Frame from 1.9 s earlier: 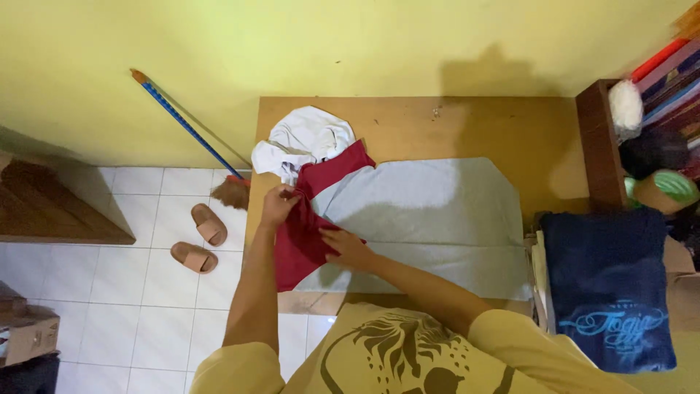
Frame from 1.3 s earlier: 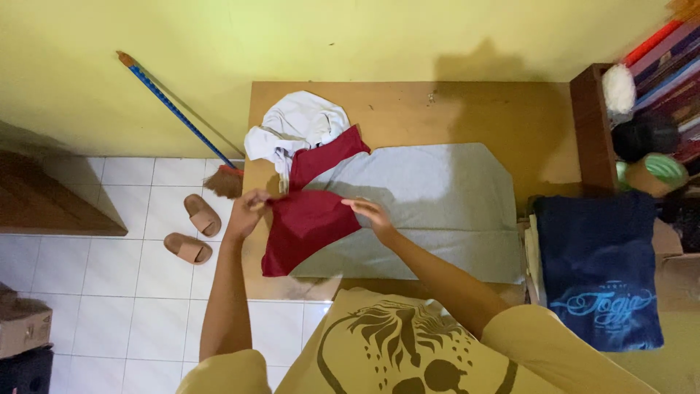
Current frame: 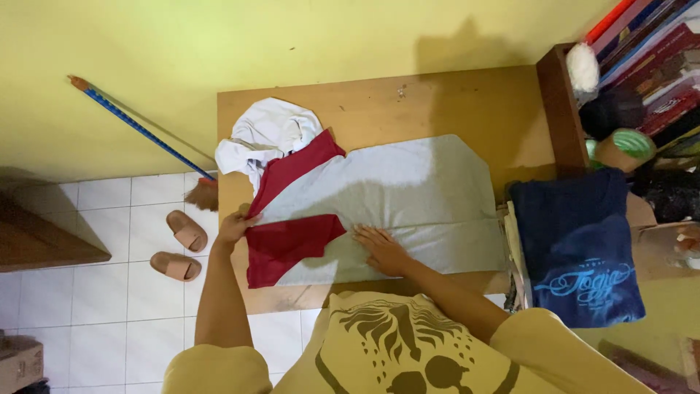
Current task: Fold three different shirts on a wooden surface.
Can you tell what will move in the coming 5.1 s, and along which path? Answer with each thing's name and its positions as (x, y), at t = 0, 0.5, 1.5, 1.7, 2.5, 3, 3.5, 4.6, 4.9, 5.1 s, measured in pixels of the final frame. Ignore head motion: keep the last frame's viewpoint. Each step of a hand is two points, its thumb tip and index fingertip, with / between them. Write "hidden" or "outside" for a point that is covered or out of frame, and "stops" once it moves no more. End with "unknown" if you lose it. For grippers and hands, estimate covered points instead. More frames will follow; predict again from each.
grey T-shirt with red sleeves: (372, 210) (369, 209) (372, 211) (374, 214) (386, 214) (377, 213) (377, 214) (375, 230) (371, 233) (367, 235)
left hand: (261, 216)/(256, 217) (231, 224)/(223, 225) (246, 267)/(242, 276) (248, 275)/(243, 283) (278, 170)/(265, 164) (257, 159)/(258, 158) (234, 165)/(233, 160) (220, 225)/(219, 223) (221, 229)/(221, 225) (218, 239)/(218, 233)
right hand: (366, 262)/(353, 235) (362, 261)/(351, 234) (459, 260)/(473, 236) (461, 266)/(475, 243) (459, 154)/(451, 135) (463, 155)/(474, 152) (492, 149)/(498, 143) (508, 200)/(506, 191) (503, 213)/(502, 207) (500, 230)/(496, 225)

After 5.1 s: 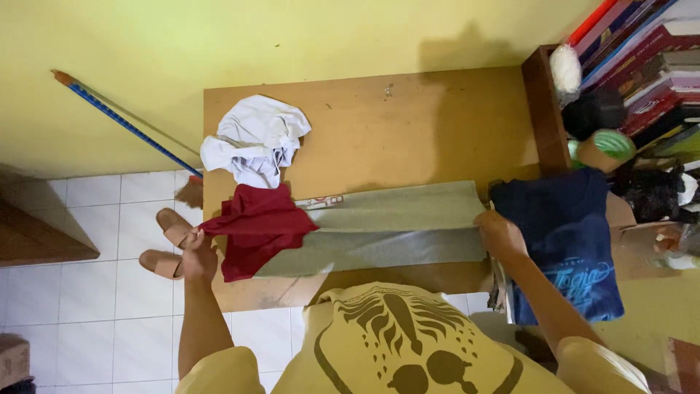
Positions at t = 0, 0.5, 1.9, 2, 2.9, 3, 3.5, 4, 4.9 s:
left hand: (203, 231)/(204, 225) (234, 224)/(232, 232) (227, 191)/(219, 199) (219, 190)/(213, 200) (281, 250)/(263, 234) (283, 254)/(264, 238) (238, 261)/(235, 270) (234, 227)/(225, 235) (229, 193)/(226, 198)
right hand: (482, 228)/(478, 223) (353, 223)/(346, 213) (425, 206)/(435, 180) (427, 207)/(437, 183) (427, 246)/(435, 220) (429, 250)/(437, 224) (432, 256)/(440, 228) stops

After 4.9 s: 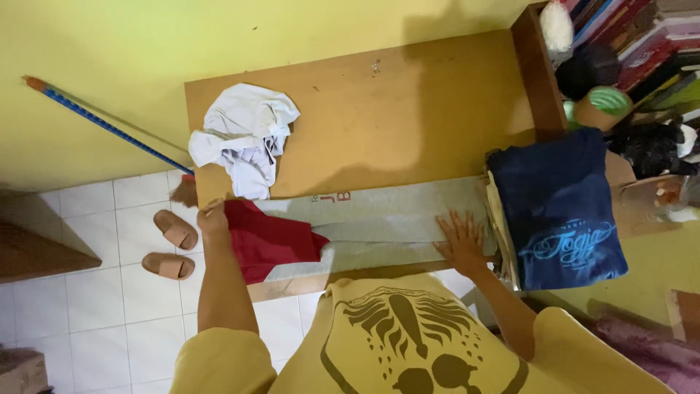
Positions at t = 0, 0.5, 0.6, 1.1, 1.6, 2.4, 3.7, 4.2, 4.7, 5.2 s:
grey T-shirt with red sleeves: (359, 230) (355, 226) (356, 225) (347, 229) (362, 228) (385, 231) (369, 230) (370, 227) (369, 227) (378, 171)
left hand: (218, 197)/(215, 203) (293, 228)/(274, 208) (295, 233)/(272, 214) (292, 235)/(270, 216) (325, 237)/(305, 216) (351, 208)/(379, 203) (335, 242)/(321, 219) (348, 280)/(352, 255) (352, 240)/(346, 225) (319, 170)/(353, 165)
right hand: (435, 245)/(439, 218) (439, 223)/(448, 198) (441, 219)/(458, 196) (449, 211)/(477, 205) (475, 204)/(485, 184) (376, 241)/(371, 214) (399, 240)/(400, 215) (411, 228)/(441, 204) (408, 205)/(408, 194) (390, 236)/(353, 235)

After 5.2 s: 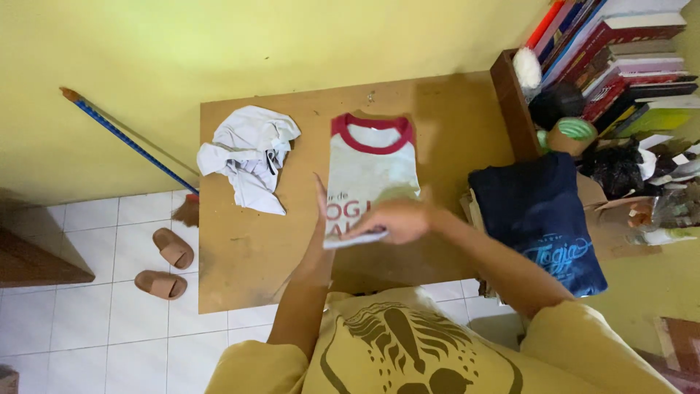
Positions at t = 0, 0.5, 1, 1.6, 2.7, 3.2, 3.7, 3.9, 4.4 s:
grey T-shirt with red sleeves: (372, 181) (364, 211) (365, 223) (363, 234) (376, 230) (444, 224) (514, 249) (531, 237) (518, 219)
left hand: (319, 180)/(350, 178) (348, 253)/(348, 242) (346, 273)/(343, 256) (341, 278)/(343, 273) (345, 234)/(347, 221) (411, 230)/(414, 205) (480, 250)/(486, 219) (501, 251)/(503, 216) (492, 236)/(488, 228)
right hand: (381, 238)/(348, 235) (387, 269)/(382, 241) (395, 261)/(412, 245) (392, 273)/(393, 261) (408, 222)/(401, 214) (484, 225)/(475, 201) (557, 256)/(551, 227) (583, 244)/(575, 216) (575, 253)/(578, 257)

